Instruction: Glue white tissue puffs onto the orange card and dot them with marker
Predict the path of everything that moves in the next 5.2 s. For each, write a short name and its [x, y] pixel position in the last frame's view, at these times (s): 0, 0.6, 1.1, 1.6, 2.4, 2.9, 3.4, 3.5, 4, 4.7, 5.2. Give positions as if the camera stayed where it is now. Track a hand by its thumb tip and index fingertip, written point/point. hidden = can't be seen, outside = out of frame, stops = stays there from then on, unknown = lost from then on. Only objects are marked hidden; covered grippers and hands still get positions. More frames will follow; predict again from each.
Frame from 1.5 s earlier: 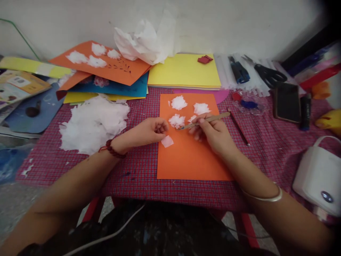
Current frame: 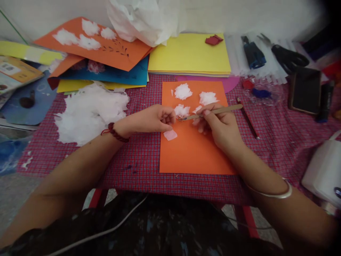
wooden stick tool: [212, 112] [210, 109] [210, 109] [215, 108] [200, 126] [220, 111] [215, 113] [215, 114] [216, 113] [227, 108] [220, 107]
small white tissue square: [170, 135] [171, 134] [173, 121] [179, 115] hidden hidden hidden hidden hidden hidden hidden
small white tissue square: hidden hidden hidden hidden hidden hidden hidden hidden hidden [160, 126] [177, 120]
left hand: [172, 131]/[172, 128] [171, 133]/[171, 134] [173, 121]/[173, 119] [175, 115]/[176, 117] [174, 109]/[177, 109] [160, 102]/[166, 95] [109, 131]/[112, 128] [117, 129]/[118, 124] [110, 114]/[109, 120] [161, 127]/[161, 120] [180, 121]/[178, 120]
right hand: [201, 107]/[200, 115] [201, 104]/[199, 110] [201, 104]/[199, 110] [207, 102]/[203, 108] [192, 126]/[185, 127] [216, 105]/[211, 112] [203, 113]/[204, 116] [203, 113]/[203, 117] [203, 113]/[203, 118] [214, 104]/[212, 113] [210, 102]/[207, 111]

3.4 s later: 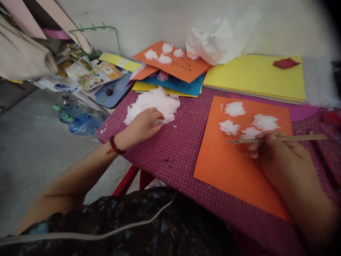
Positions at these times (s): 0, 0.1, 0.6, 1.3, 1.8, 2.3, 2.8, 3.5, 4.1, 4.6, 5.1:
wooden stick tool: [278, 139] [278, 139] [278, 139] [299, 137] [287, 134] [286, 133] [293, 133] [289, 137] [281, 137] [299, 135] [269, 140]
small white tissue square: hidden hidden hidden [208, 134] [224, 133] [220, 137] [231, 134] [230, 132] hidden hidden hidden
left hand: [161, 124]/[163, 123] [166, 125]/[167, 121] [167, 112]/[165, 116] [210, 134]/[212, 128] [228, 135]/[225, 133] [224, 140]/[217, 138] [224, 129]/[227, 133] [224, 115]/[225, 120] [221, 118]/[223, 123] [221, 119]/[223, 123] [179, 113]/[179, 116]
right hand: [260, 135]/[260, 138] [260, 134]/[258, 139] [260, 135]/[257, 139] [281, 129]/[273, 137] [275, 125]/[266, 134] [271, 122]/[263, 130] [281, 122]/[272, 132] [274, 126]/[266, 136] [267, 128]/[258, 132] [312, 124]/[298, 133] [268, 133]/[256, 137]

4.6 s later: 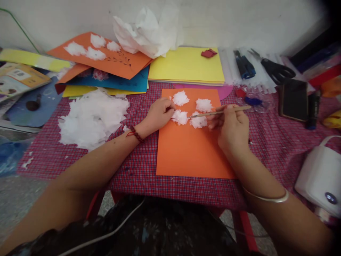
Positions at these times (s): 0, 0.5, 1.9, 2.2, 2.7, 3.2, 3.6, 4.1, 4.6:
wooden stick tool: [221, 112] [205, 121] [206, 122] [212, 119] [207, 119] [207, 117] [208, 116] [208, 116] [216, 116]
small white tissue piece: hidden hidden [116, 118] [166, 111] [161, 124] [162, 119] [170, 122] [172, 124] [177, 119]
left hand: [171, 111]/[173, 114] [123, 116]/[125, 119] [118, 120]/[108, 124] [164, 109]/[163, 110] [163, 126]/[160, 127] [162, 120]/[159, 126] [167, 121]/[173, 120] [172, 120]/[173, 121] [173, 119]/[175, 119]
right hand: [225, 102]/[220, 110] [203, 116]/[196, 121] [201, 119]/[200, 122] [207, 113]/[205, 118] [203, 113]/[200, 118] [203, 112]/[199, 115] [203, 112]/[200, 116] [203, 111]/[200, 115] [213, 110]/[207, 114]

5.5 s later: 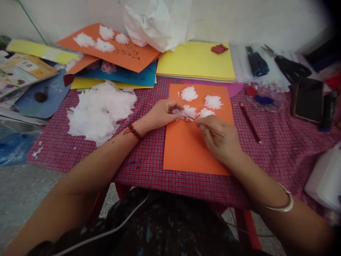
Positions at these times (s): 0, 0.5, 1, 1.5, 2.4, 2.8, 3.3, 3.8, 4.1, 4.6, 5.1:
wooden stick tool: [206, 126] [231, 113] [223, 114] [223, 111] [217, 112] [224, 112] [227, 110] [221, 113] [216, 115] [217, 113] [218, 113]
small white tissue piece: [183, 115] [182, 119] [182, 119] [168, 105] [174, 122] [176, 125] [177, 124] [174, 115] [179, 118] stops
left hand: [180, 117]/[183, 112] [175, 115]/[175, 114] [167, 108]/[169, 105] [166, 110]/[162, 109] [169, 119]/[173, 120] [170, 118]/[168, 122] [175, 121]/[175, 119] [178, 118]/[174, 118] [174, 120]/[174, 115] [176, 116]/[172, 115] [178, 116]/[175, 120]
right hand: [201, 125]/[193, 124] [225, 108]/[218, 113] [216, 110]/[211, 114] [220, 106]/[214, 111] [212, 109]/[208, 112] [221, 105]/[216, 110] [225, 104]/[221, 110] [217, 109]/[212, 113] [211, 111]/[206, 115] [212, 108]/[207, 113] [213, 107]/[209, 112]

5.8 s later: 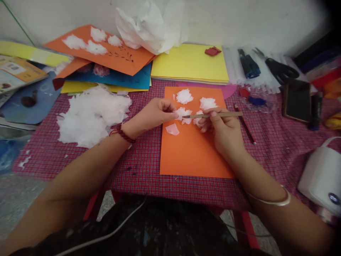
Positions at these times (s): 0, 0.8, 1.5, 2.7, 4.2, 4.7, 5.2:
wooden stick tool: [213, 115] [214, 114] [216, 115] [207, 123] [221, 116] [220, 115] [218, 114]
small white tissue piece: [173, 129] [173, 129] [173, 129] [173, 129] [177, 126] [172, 121] [180, 123]
left hand: [179, 117]/[174, 119] [182, 120]/[177, 124] [178, 118]/[173, 122] [177, 115]/[178, 117] [173, 127]/[171, 130] [171, 120]/[171, 120] [177, 123]/[178, 126]
right hand: [209, 109]/[205, 114] [210, 109]/[206, 114] [212, 111]/[207, 113] [200, 124]/[192, 124] [216, 110]/[211, 117] [215, 110]/[210, 114] [214, 110]/[210, 113]

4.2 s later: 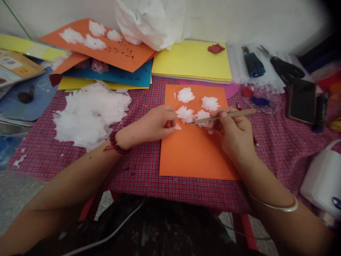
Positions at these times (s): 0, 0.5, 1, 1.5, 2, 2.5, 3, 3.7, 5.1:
wooden stick tool: [223, 117] [222, 115] [220, 114] [219, 118] [208, 128] [226, 116] [215, 118] [213, 119] [217, 119]
small white tissue piece: [177, 127] [173, 120] [182, 123] [182, 121] [184, 115] hidden hidden hidden hidden
left hand: [173, 126]/[171, 130] [171, 119]/[171, 119] [177, 123]/[178, 126] [178, 118]/[177, 118] [170, 113]/[178, 112] [171, 112]/[177, 113] [172, 116]/[170, 121] [180, 119]/[185, 116] [113, 128]/[115, 132]
right hand: [218, 110]/[212, 117] [217, 110]/[211, 114] [216, 110]/[211, 113] [217, 112]/[208, 118] [201, 126]/[191, 125] [225, 109]/[215, 115] [208, 117]/[199, 120] [208, 117]/[198, 118] [212, 116]/[211, 120]

